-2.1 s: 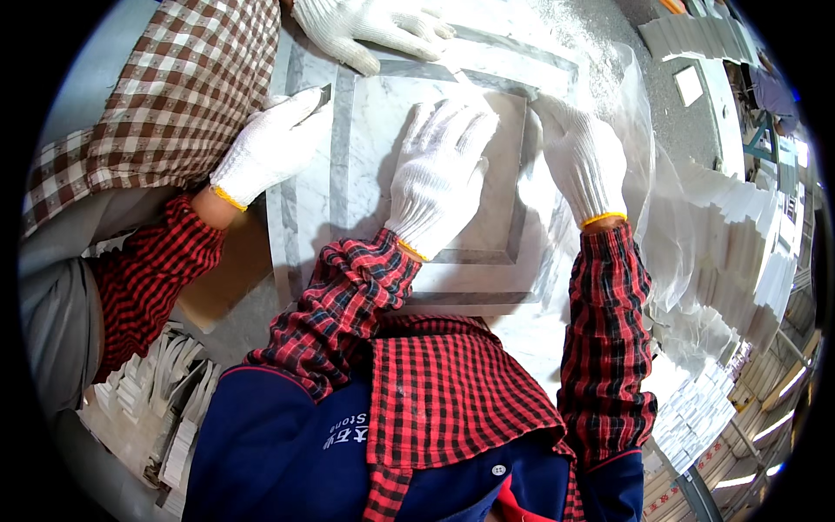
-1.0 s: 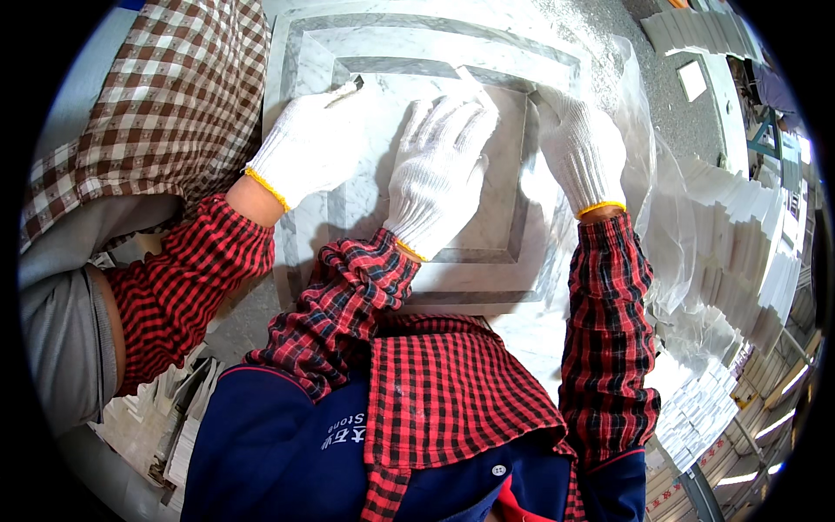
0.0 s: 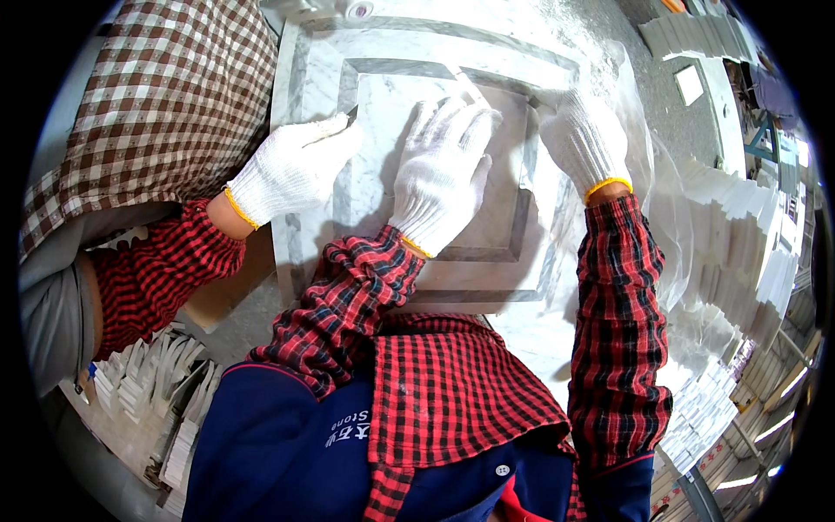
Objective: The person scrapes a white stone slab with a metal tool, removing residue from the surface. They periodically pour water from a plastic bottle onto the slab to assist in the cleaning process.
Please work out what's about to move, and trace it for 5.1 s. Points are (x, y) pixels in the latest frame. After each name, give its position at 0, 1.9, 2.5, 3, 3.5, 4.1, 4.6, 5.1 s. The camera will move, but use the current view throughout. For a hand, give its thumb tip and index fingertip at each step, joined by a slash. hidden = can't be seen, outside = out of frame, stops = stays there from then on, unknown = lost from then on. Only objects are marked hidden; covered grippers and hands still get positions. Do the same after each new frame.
small metal scraper blade: (534, 100) (533, 138) (541, 141) (539, 141) (575, 208) (518, 229) (517, 231) (522, 181)
right hand: (539, 109)/(544, 102) (542, 154)/(536, 137) (546, 157)/(544, 139) (545, 159)/(542, 140) (582, 229)/(586, 205) (523, 249)/(522, 224) (525, 248)/(519, 225) (530, 200)/(527, 175)

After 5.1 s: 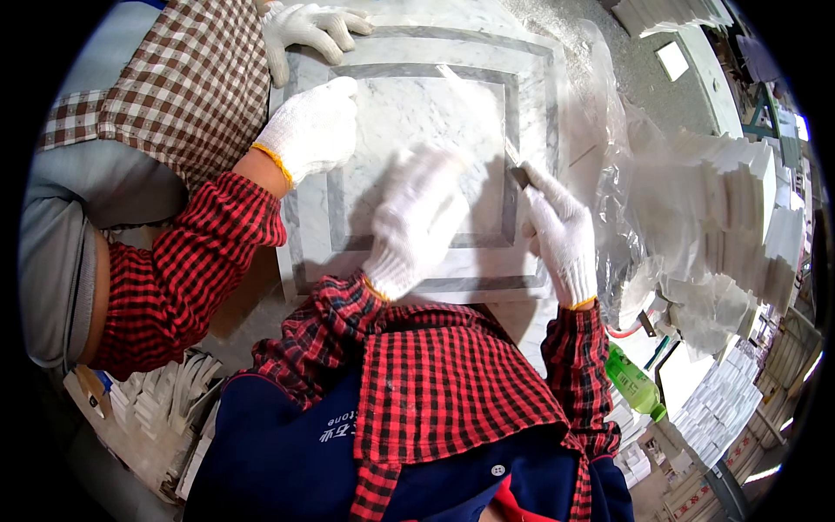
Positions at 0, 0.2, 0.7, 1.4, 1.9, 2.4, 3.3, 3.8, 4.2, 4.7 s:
small metal scraper blade: (519, 176) (535, 134) (616, 146) (524, 110) (507, 89) (505, 90) (508, 91) (505, 89) (504, 122) (503, 88)
left hand: (461, 195)/(464, 162) (479, 195)/(490, 167) (557, 200)/(568, 163) (487, 209)/(509, 192) (485, 219)/(502, 207) stops
right hand: (529, 192)/(524, 171) (544, 151)/(543, 132) (614, 164)/(618, 143) (534, 118)/(532, 100) (519, 101)/(510, 85) (515, 102)/(509, 90) (524, 104)/(515, 90) (519, 101)/(509, 86) (522, 123)/(514, 115) (518, 100)/(511, 87)

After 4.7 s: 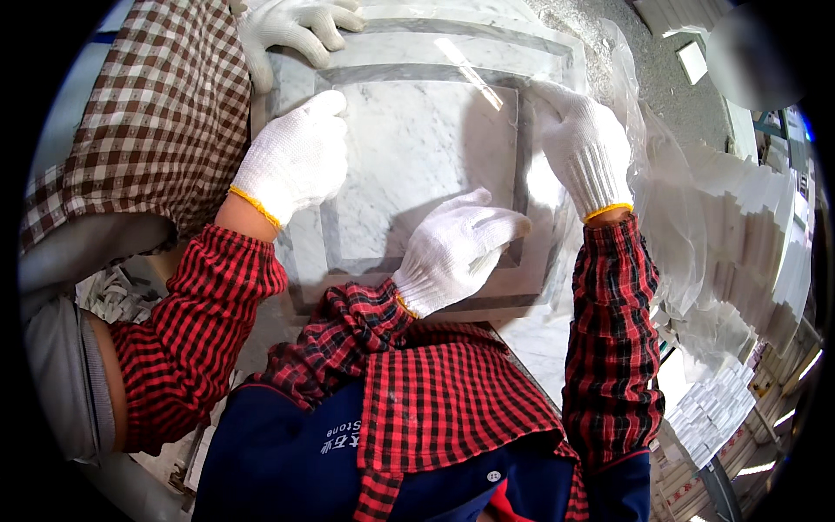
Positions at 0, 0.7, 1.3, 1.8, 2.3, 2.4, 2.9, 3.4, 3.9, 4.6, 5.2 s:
small metal scraper blade: (524, 89) (525, 104) (579, 164) (566, 164) (524, 111) (519, 115) (521, 123) (528, 130) (524, 122) (524, 119) (521, 135)
left hand: (500, 237)/(520, 227) (497, 236)/(516, 225) (501, 184)/(521, 154) (503, 225)/(519, 204) (507, 244)/(517, 218) (507, 246)/(517, 220) (503, 244)/(518, 219) (506, 243)/(519, 220) (506, 244)/(518, 222) (506, 247)/(518, 226) (504, 240)/(518, 216)
right hand: (542, 104)/(533, 87) (539, 110)/(528, 95) (589, 182)/(586, 162) (575, 181)/(571, 159) (534, 128)/(527, 104) (531, 135)/(526, 112) (532, 141)/(524, 124) (548, 143)/(541, 125) (538, 135)/(528, 113) (536, 133)/(531, 120) (540, 151)/(528, 133)

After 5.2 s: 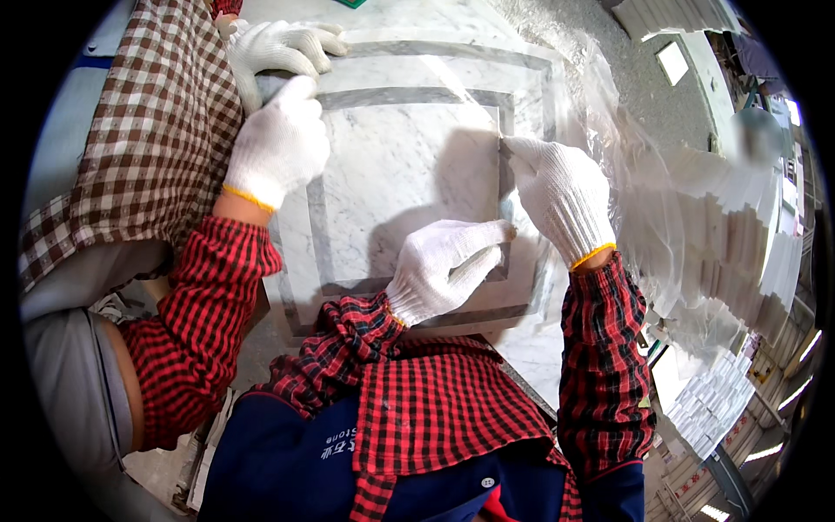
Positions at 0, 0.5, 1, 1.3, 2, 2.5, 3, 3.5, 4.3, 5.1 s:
small metal scraper blade: (504, 146) (505, 165) (506, 204) (528, 198) (519, 173) (512, 172) (497, 230) (540, 226) (524, 191) (497, 160)
left hand: (490, 249)/(503, 226) (474, 151)/(499, 117) (484, 156)/(513, 139) (449, 167)/(472, 143) (461, 168)/(487, 150) (458, 167)/(481, 148) (482, 189)/(511, 171) (472, 188)/(503, 179) (368, 199)/(377, 186) (437, 232)/(451, 217)
right hand: (522, 161)/(510, 143) (514, 188)/(507, 165) (517, 222)/(509, 200) (540, 215)/(535, 194) (530, 190)/(524, 170) (521, 193)/(515, 175) (514, 241)/(509, 217) (546, 242)/(550, 217) (532, 206)/(530, 184) (505, 180)/(502, 153)

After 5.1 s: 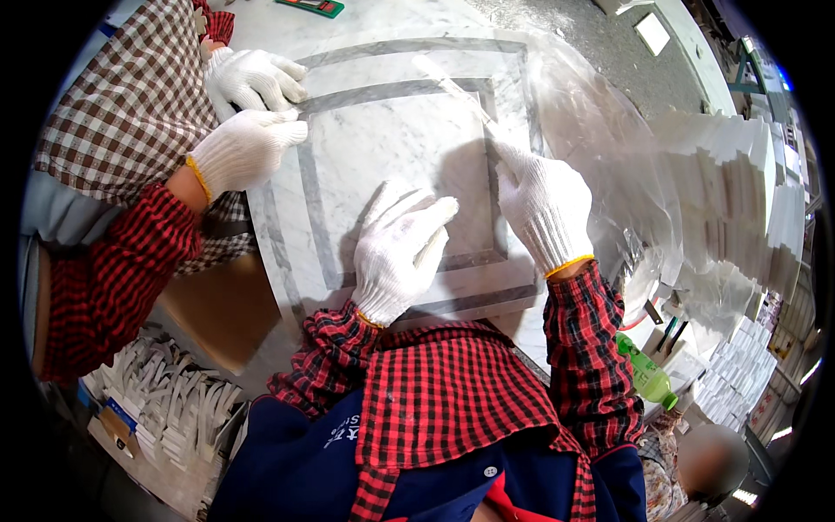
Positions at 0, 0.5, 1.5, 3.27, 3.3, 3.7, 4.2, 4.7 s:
small metal scraper blade: (492, 149) (501, 199) (493, 104) (502, 120) (503, 122) (505, 131) (502, 116) (501, 117)
left hand: (438, 226)/(450, 205) (437, 229)/(450, 208) (444, 239)/(455, 216) (452, 241)/(463, 217) (452, 241)/(463, 217) (456, 242)/(465, 218) stops
right hand: (503, 167)/(496, 142) (523, 207)/(510, 189) (504, 116)/(497, 98) (514, 128)/(505, 120) (515, 132)/(505, 123) (521, 138)/(510, 131) (520, 122)/(509, 111) (517, 124)/(508, 118)

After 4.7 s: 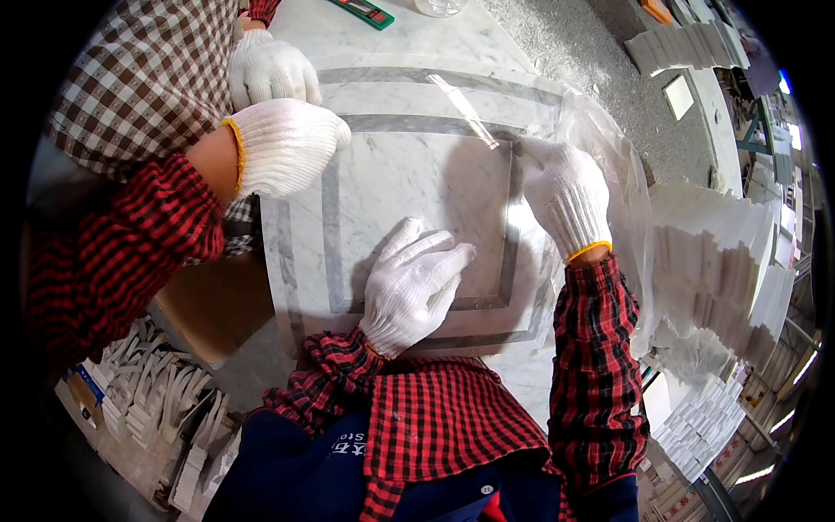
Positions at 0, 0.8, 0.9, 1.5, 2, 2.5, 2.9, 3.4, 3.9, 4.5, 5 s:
small metal scraper blade: (517, 147) (524, 155) (522, 152) (518, 158) (522, 162) (522, 155) (522, 155) (523, 161) (525, 168) (524, 180) (533, 190)
right hand: (530, 159)/(522, 149) (541, 172)/(530, 152) (539, 168)/(528, 148) (533, 177)/(522, 161) (542, 176)/(533, 158) (536, 173)/(527, 155) (537, 171)/(531, 157) (533, 174)/(522, 159) (536, 186)/(526, 164) (533, 194)/(528, 176) (549, 198)/(545, 176)

